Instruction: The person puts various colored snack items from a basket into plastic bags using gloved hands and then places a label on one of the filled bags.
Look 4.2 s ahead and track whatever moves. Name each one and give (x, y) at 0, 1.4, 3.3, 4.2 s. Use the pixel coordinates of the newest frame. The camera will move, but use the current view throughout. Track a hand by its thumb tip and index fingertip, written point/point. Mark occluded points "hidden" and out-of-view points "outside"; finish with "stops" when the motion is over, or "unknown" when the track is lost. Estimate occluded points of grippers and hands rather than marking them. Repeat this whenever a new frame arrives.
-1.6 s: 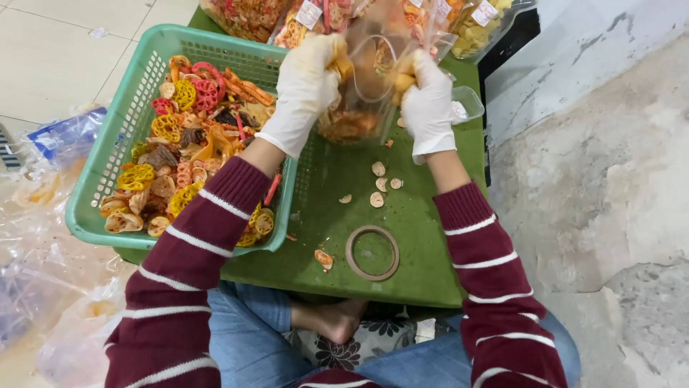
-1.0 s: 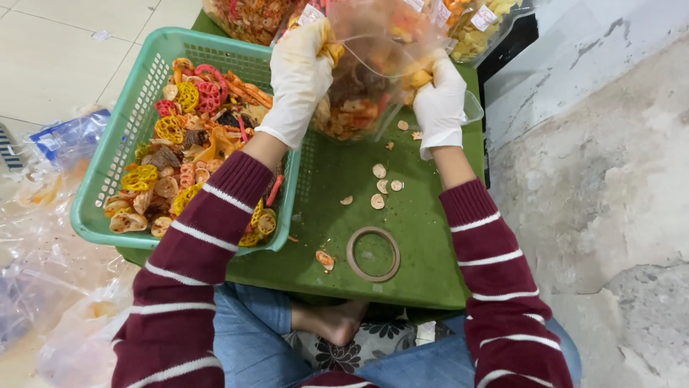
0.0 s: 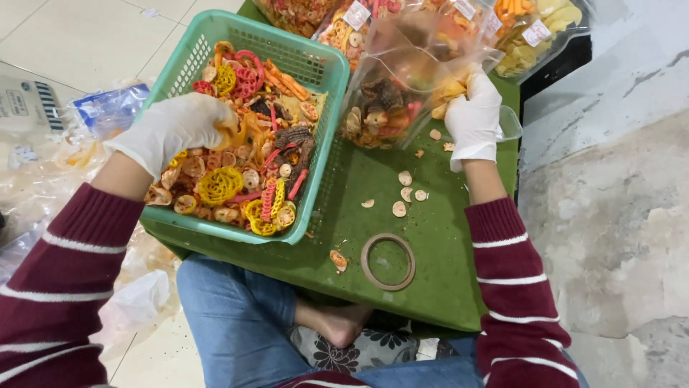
handful of orange mixed snacks: hidden (238, 176) hidden (443, 30)
left hand: (221, 143)/(232, 141) (220, 189)/(234, 180) unknown
right hand: (459, 99)/(455, 92) (457, 103)/(452, 93) (459, 103)/(453, 74) (461, 98)/(467, 95)

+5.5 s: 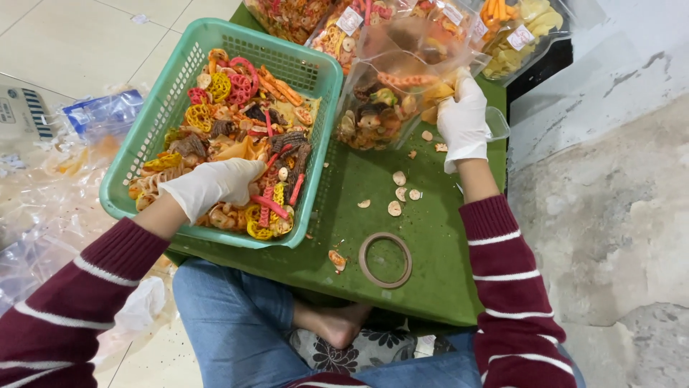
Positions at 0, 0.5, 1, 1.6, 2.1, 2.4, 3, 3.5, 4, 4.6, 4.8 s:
handful of pink and yellow wheel crackers: (233, 86) (233, 86) (233, 86) (233, 86) (233, 86) (233, 86) (233, 86) (233, 86) (233, 86) (233, 86) (245, 79)
handful of small mixed snacks: (254, 181) (292, 34) (410, 21) hidden hidden hidden hidden hidden hidden hidden hidden
handful of snacks with red stick: hidden hidden hidden (257, 177) (255, 164) (244, 115) (281, 28) (411, 81) stops
left hand: (230, 189)/(230, 181) (293, 49)/(305, 36) (369, 32)/(369, 10) (248, 201)/(264, 162) (255, 170)/(264, 161) (253, 141)/(258, 128) (274, 33)/(298, 34) (400, 32)/(405, 21) (258, 157)/(254, 150) (220, 105)/(217, 77) (239, 106)/(237, 83)
right hand: (445, 95)/(445, 96) (449, 92)/(446, 92) (448, 93)/(446, 92) (441, 81)/(440, 89) (442, 81)/(442, 89) (445, 81)/(442, 89) (444, 86)/(444, 95) (443, 86)/(444, 93) (440, 83)/(439, 93) (444, 85)/(444, 95) (443, 88)/(444, 96)

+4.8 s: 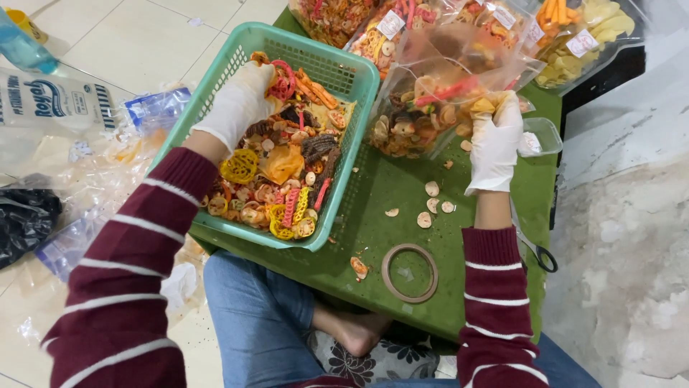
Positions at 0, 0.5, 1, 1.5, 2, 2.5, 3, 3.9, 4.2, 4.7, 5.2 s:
clear zip bag of mixed snacks: (437, 95) (433, 95) (437, 95) (444, 105) (455, 96) (455, 113) (456, 99) (442, 96) (438, 102) (437, 95) (442, 99)
handful of pink and yellow wheel crackers: (279, 83) (278, 78) (348, 81) (452, 86) (462, 84) (460, 100) (455, 97) (440, 99) (434, 104) (438, 84) (450, 95)
left hand: (273, 109)/(273, 86) (251, 85)/(266, 55) (385, 40)/(393, 20) (464, 37)/(470, 27) (429, 48)/(433, 49) (415, 89)/(426, 80) (403, 88)/(409, 83) (392, 97)/(391, 84) (398, 99)/(388, 86) (403, 104)/(402, 96) (400, 97)/(406, 97)
right hand: (481, 99)/(481, 107) (481, 97)/(481, 107) (483, 99)/(478, 109) (483, 99)/(480, 108) (506, 99)/(497, 105) (500, 112)/(498, 118) (489, 106)/(491, 110) (459, 118)/(466, 111) (472, 115)/(467, 112) (467, 116)/(461, 118) (467, 117)/(465, 113)

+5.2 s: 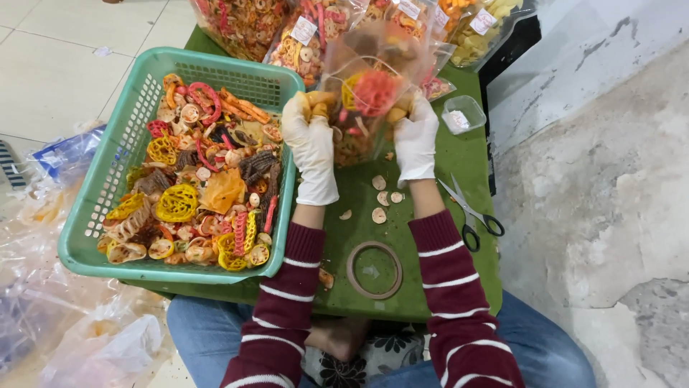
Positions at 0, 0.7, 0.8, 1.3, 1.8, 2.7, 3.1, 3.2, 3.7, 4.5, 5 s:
clear zip bag of mixed snacks: (366, 97) (362, 111) (362, 110) (358, 112) (359, 112) (362, 113) (366, 116) (364, 113) (362, 107) (370, 106) (369, 103)
handful of pink and yellow wheel crackers: (370, 93) (367, 111) (365, 115) (342, 110) (349, 119) (352, 119) (358, 127) (356, 123) (353, 117) (355, 117) (366, 111)
left hand: (324, 102)/(329, 101) (313, 118)/(326, 100) (313, 117)/(326, 100) (315, 117)/(307, 97) (314, 113)/(320, 102) (320, 109)/(317, 90) (326, 117)/(323, 91) (321, 113)/(320, 91) (318, 108)/(320, 88) (318, 111)/(314, 87) (357, 109)/(347, 86)
right hand: (395, 109)/(392, 106) (372, 100)/(366, 87) (365, 108)/(371, 91) (352, 115)/(358, 107) (388, 84)/(380, 79) (368, 84)/(354, 87) (360, 108)/(356, 117) (375, 89)/(358, 101) (425, 100)/(423, 91) (393, 30)/(399, 17) (379, 106)/(390, 70)

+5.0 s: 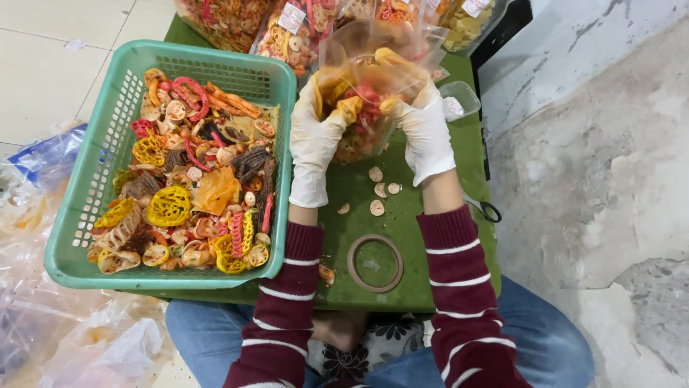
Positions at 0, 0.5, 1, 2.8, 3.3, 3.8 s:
clear zip bag of mixed snacks: (368, 95) (375, 94) (369, 103) (368, 112) (365, 109) (370, 106)
handful of pink and yellow wheel crackers: (365, 103) (364, 102) (368, 114) (361, 130) stops
left hand: (354, 101)/(344, 77) (371, 109)/(328, 54) (341, 98)/(335, 76) (339, 99)/(334, 78) (335, 96)/(331, 76) (336, 92)/(338, 75)
right hand: (379, 99)/(390, 59) (403, 75)/(418, 39) (410, 75)/(392, 81) (350, 99)/(386, 100) (419, 98)/(369, 59) (347, 58)/(406, 76)

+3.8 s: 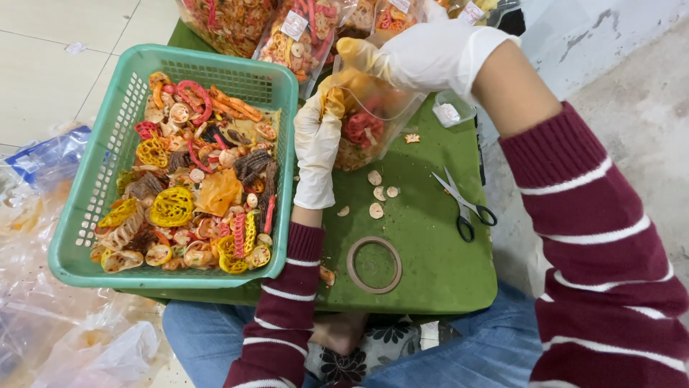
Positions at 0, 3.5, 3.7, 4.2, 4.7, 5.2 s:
handful of pink and yellow wheel crackers: (363, 128) (366, 128) (365, 130) (376, 128) stops
left hand: (337, 96)/(339, 80) (338, 100)/(335, 80) (343, 101)/(337, 76) (369, 98)/(358, 70) (353, 88)/(356, 77) (338, 84)/(345, 77)
right hand: (350, 63)/(406, 81) (332, 83)/(395, 90) (417, 38)/(418, 25) (377, 111)/(402, 64) (407, 77)/(416, 74) (408, 77)/(416, 79)

